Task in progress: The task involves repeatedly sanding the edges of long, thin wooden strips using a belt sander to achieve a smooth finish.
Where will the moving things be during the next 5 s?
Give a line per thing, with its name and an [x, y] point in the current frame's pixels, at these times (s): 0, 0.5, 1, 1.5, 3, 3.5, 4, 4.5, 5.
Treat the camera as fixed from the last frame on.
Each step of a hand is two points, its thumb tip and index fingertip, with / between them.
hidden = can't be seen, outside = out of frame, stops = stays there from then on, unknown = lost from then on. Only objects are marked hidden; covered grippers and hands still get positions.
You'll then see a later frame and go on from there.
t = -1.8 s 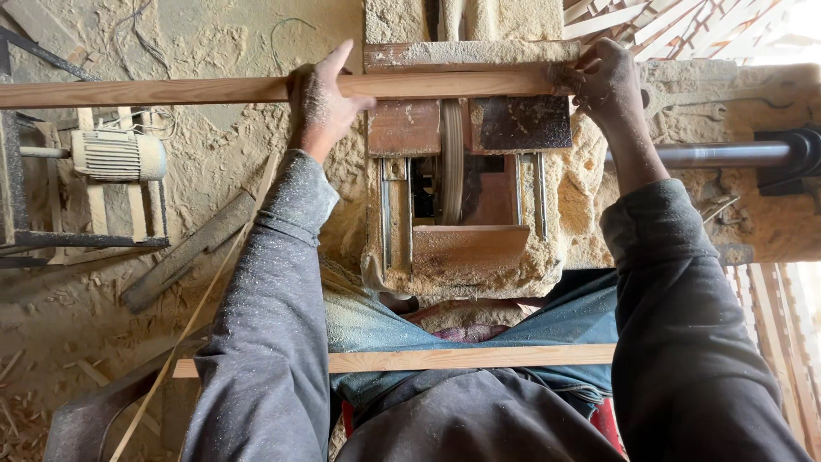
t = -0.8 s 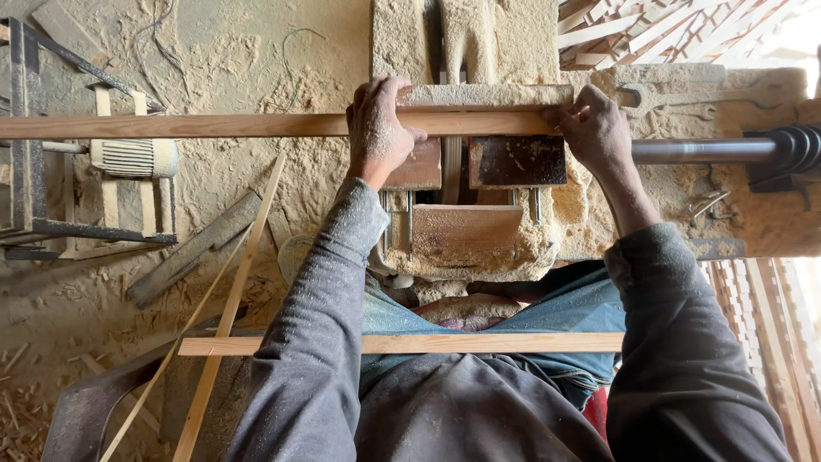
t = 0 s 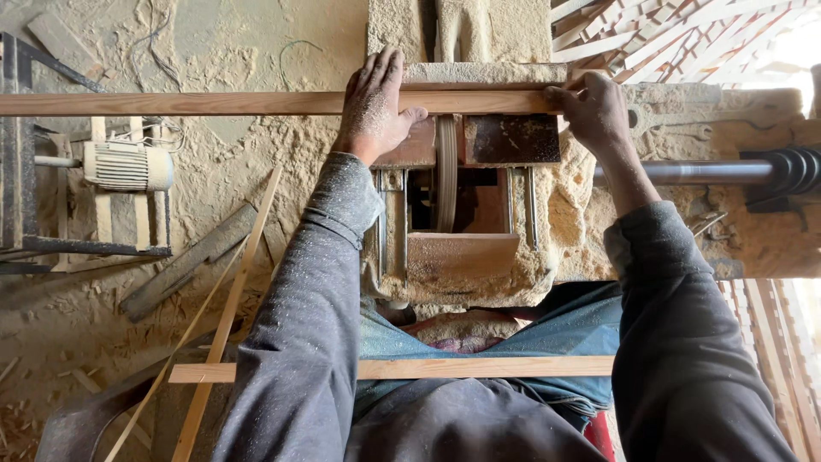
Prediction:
long thin wooden strip: [244, 103] [267, 101] [262, 133] [264, 179] [303, 131] [304, 182] [315, 113] [342, 107] [337, 130]
sawdust-covered sliding table with fence: [464, 73] [463, 70] [464, 101] [465, 151] [464, 101] [465, 154] [463, 84] [463, 79] [461, 99]
left hand: [426, 109]/[397, 49] [414, 109]/[397, 47] [415, 139]/[398, 82] [420, 184]/[406, 139] [414, 138]/[401, 84] [420, 190]/[405, 139] [418, 122]/[400, 61] [418, 116]/[398, 58] [419, 135]/[401, 86]
right hand: [547, 89]/[565, 95] [564, 92]/[593, 63] [530, 122]/[557, 121] [536, 164]/[564, 156] [532, 124]/[557, 121] [534, 172]/[562, 150] [529, 100]/[555, 84] [558, 99]/[589, 59] [525, 117]/[558, 113]

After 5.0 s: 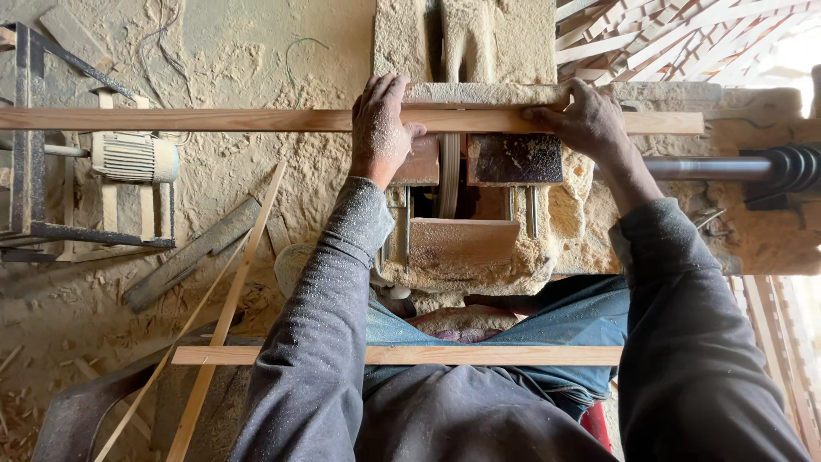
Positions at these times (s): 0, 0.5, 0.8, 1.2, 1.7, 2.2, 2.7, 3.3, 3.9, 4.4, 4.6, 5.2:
long thin wooden strip: [344, 121] [342, 164] [344, 167] [375, 102] [394, 103] [386, 129] [386, 177] [431, 99] [432, 112] [425, 139] [424, 168] [459, 100]
sawdust-covered sliding table with fence: [466, 94] [464, 139] [466, 142] [466, 74] [468, 75] [466, 103] [466, 152] [466, 71] [465, 86] [465, 115] [465, 143] [464, 74]
left hand: [424, 128]/[408, 79] [424, 171]/[409, 126] [424, 170]/[411, 127] [422, 112]/[406, 52] [420, 111]/[407, 56] [421, 138]/[408, 90] [422, 186]/[411, 138] [417, 107]/[406, 51] [420, 122]/[408, 73] [420, 151]/[409, 103] [418, 179]/[408, 133] [426, 109]/[402, 49]
right hand: [527, 111]/[560, 109] [532, 157]/[558, 145] [541, 158]/[555, 133] [557, 94]/[591, 58] [530, 94]/[561, 96] [531, 123]/[559, 118] [545, 164]/[560, 141] [570, 94]/[609, 52] [531, 104]/[554, 104] [525, 130]/[559, 109] [527, 158]/[558, 134] [534, 96]/[592, 33]

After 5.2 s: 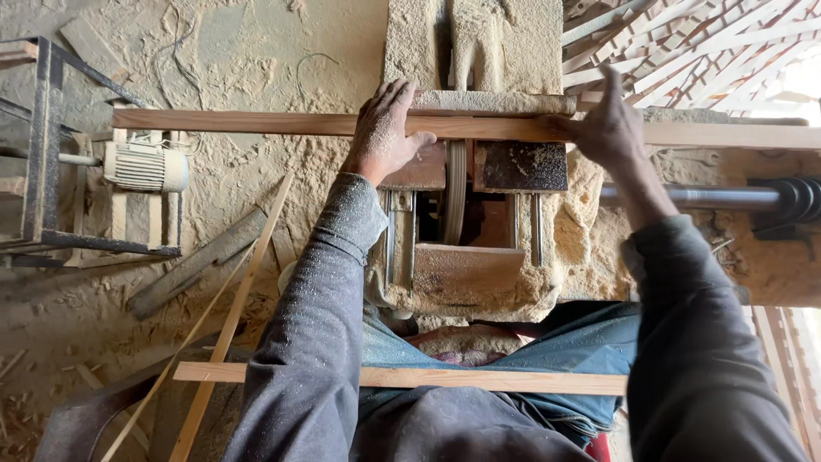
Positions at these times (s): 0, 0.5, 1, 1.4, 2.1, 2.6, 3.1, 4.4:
long thin wooden strip: [468, 127] [490, 129] [484, 152] [478, 181] [487, 122] [503, 122] [508, 147] [516, 125]
sawdust-covered sliding table with fence: [473, 101] [474, 102] [474, 124] [473, 156] [473, 96] [475, 94] [474, 119] [475, 99]
left hand: [436, 135]/[413, 77] [425, 138]/[415, 83] [427, 159]/[418, 111] [425, 188]/[416, 142] [429, 131]/[415, 75] [429, 131]/[418, 84] [428, 156]/[416, 109] [438, 140]/[414, 78]
right hand: [543, 124]/[600, 65] [539, 126]/[561, 112] [536, 147]/[566, 142] [541, 173]/[565, 167] [539, 114]/[572, 86] [545, 119]/[570, 113] [536, 142]/[570, 133] [550, 121]/[595, 79]

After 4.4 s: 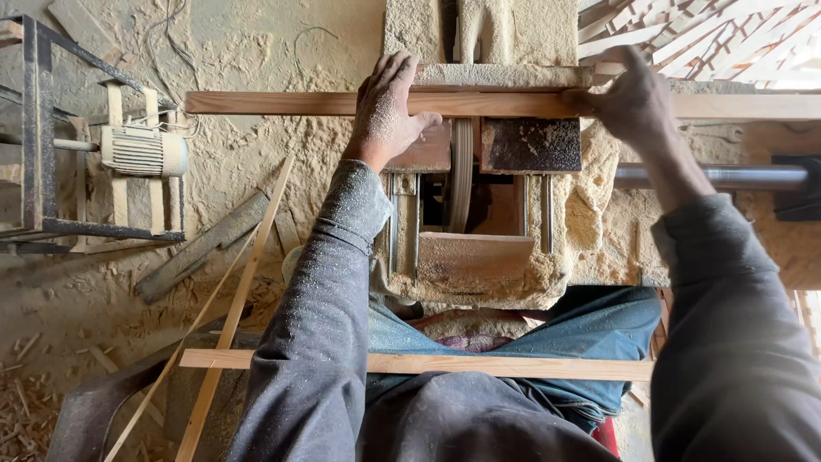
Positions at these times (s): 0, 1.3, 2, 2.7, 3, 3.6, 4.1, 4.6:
long thin wooden strip: [526, 104] [543, 140] [535, 135] [562, 104] [569, 106] [568, 105] [570, 98] [563, 103]
sawdust-covered sliding table with fence: [482, 76] [481, 110] [480, 107] [480, 73] stops
left hand: [442, 121]/[417, 53] [427, 149]/[416, 95] [425, 140]/[411, 84] [430, 111]/[415, 53] [433, 99]/[416, 53] [442, 99]/[417, 49] [430, 91]/[417, 50] [428, 109]/[413, 49]
right hand: [563, 100]/[613, 52] [540, 134]/[579, 127] [550, 123]/[571, 98] [580, 101]/[600, 62] [546, 95]/[578, 94] [550, 95]/[584, 84] [545, 89]/[610, 31] [546, 91]/[586, 67]

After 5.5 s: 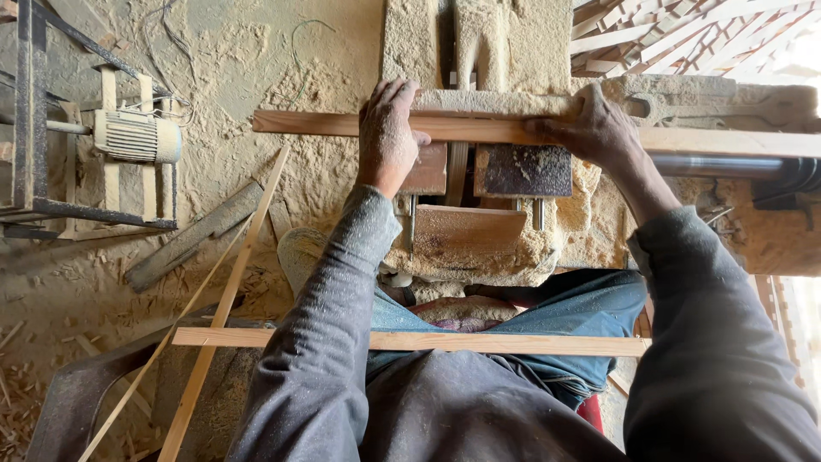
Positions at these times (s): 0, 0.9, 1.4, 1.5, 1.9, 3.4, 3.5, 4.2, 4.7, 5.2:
long thin wooden strip: [564, 133] [583, 87] [587, 98] [589, 102] [591, 121] [601, 88] [602, 93] [608, 131] [603, 149] [618, 87]
sawdust-covered sliding table with fence: [477, 103] [479, 56] [478, 65] [478, 70] [475, 88] [479, 57] [478, 61] [474, 99] [476, 120] [477, 56]
left hand: [424, 135]/[417, 87] [432, 92]/[417, 31] [433, 102]/[417, 47] [433, 106]/[418, 51] [430, 122]/[416, 69] [431, 93]/[416, 34] [430, 97]/[416, 38] [426, 130]/[415, 85] [430, 149]/[414, 102] [428, 94]/[416, 32]
right hand: [528, 125]/[573, 116] [579, 81]/[628, 37] [539, 89]/[570, 89] [540, 96]/[572, 92] [538, 111]/[572, 111] [547, 84]/[576, 78] [538, 81]/[571, 83] [533, 118]/[572, 120] [545, 139]/[563, 110] [584, 85]/[633, 32]

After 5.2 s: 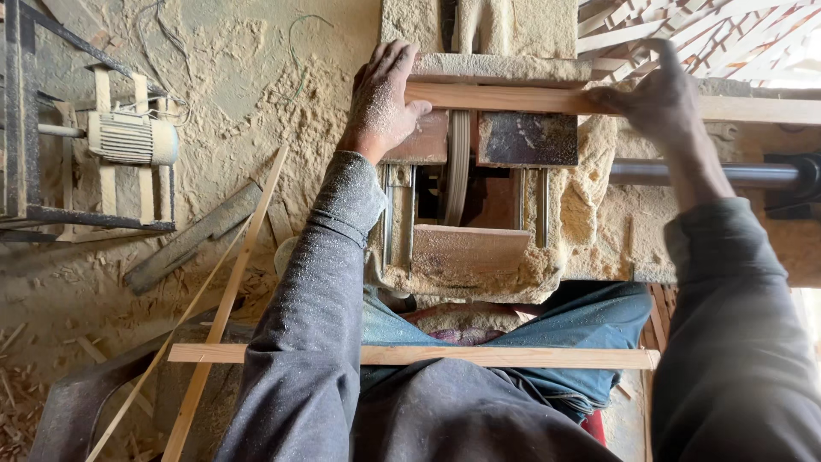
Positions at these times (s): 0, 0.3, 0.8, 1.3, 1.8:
long thin wooden strip: [629, 103] [631, 103] [638, 102] [636, 113] [637, 144]
sawdust-covered sliding table with fence: [480, 68] [481, 67] [479, 66] [480, 74] [477, 103]
left hand: [429, 106]/[416, 43] [429, 105]/[416, 44] [427, 102]/[415, 45] [428, 111]/[417, 58] [424, 138]/[414, 90]
right hand: [593, 99]/[645, 43] [573, 97]/[604, 58] [539, 89]/[589, 52] [539, 99]/[585, 71] [537, 121]/[580, 104]

